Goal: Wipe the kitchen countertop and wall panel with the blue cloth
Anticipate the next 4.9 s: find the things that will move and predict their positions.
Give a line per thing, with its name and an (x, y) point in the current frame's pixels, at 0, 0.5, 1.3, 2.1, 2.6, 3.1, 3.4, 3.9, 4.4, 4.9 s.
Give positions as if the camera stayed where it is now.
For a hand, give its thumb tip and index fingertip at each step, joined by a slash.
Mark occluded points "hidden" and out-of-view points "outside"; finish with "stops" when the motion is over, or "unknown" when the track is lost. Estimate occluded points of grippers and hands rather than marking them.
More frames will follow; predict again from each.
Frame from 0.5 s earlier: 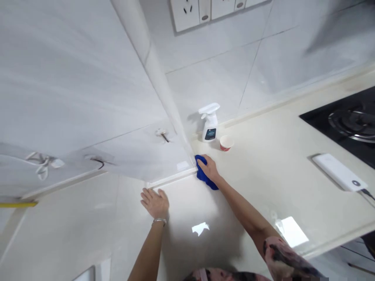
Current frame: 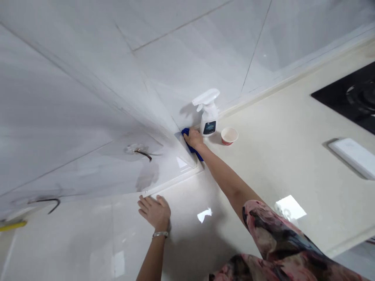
blue cloth: (192, 146) (202, 162) (218, 167) (216, 182) (269, 185) (240, 161) (228, 192) (229, 203) stops
red and white paper cup: (229, 137) (229, 137) (229, 137) (229, 137) (229, 137) (229, 137) (229, 137) (227, 135) (202, 142) (193, 134)
right hand: (184, 134)/(187, 131) (193, 151)/(194, 148) (216, 161)/(214, 159) (208, 184)/(205, 179) (268, 184)/(268, 174) (232, 156)/(234, 150) (220, 196)/(216, 183) (222, 141)/(238, 127) (199, 149)/(205, 138) (196, 144)/(198, 133)

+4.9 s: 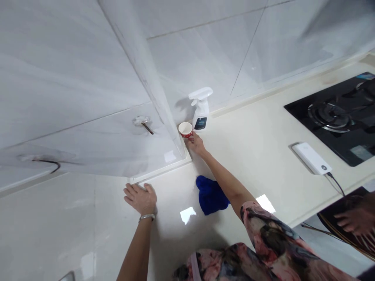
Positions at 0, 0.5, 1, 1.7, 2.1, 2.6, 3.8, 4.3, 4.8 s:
blue cloth: (211, 195) (227, 203) (230, 135) (230, 164) (231, 225) (269, 186) hidden (204, 187) (211, 147)
left hand: (145, 185)/(134, 182) (147, 184)/(134, 182) (146, 185)/(135, 182) (147, 184)/(133, 181) (149, 183)/(132, 180) (148, 191)/(135, 183) (143, 193)/(134, 188) (141, 199)/(131, 191) (141, 199)/(131, 192)
right hand: (187, 140)/(190, 130) (213, 210)/(207, 195) (219, 127)/(221, 122) (219, 164)/(218, 154) (223, 232)/(214, 212) (260, 176)/(264, 166) unknown

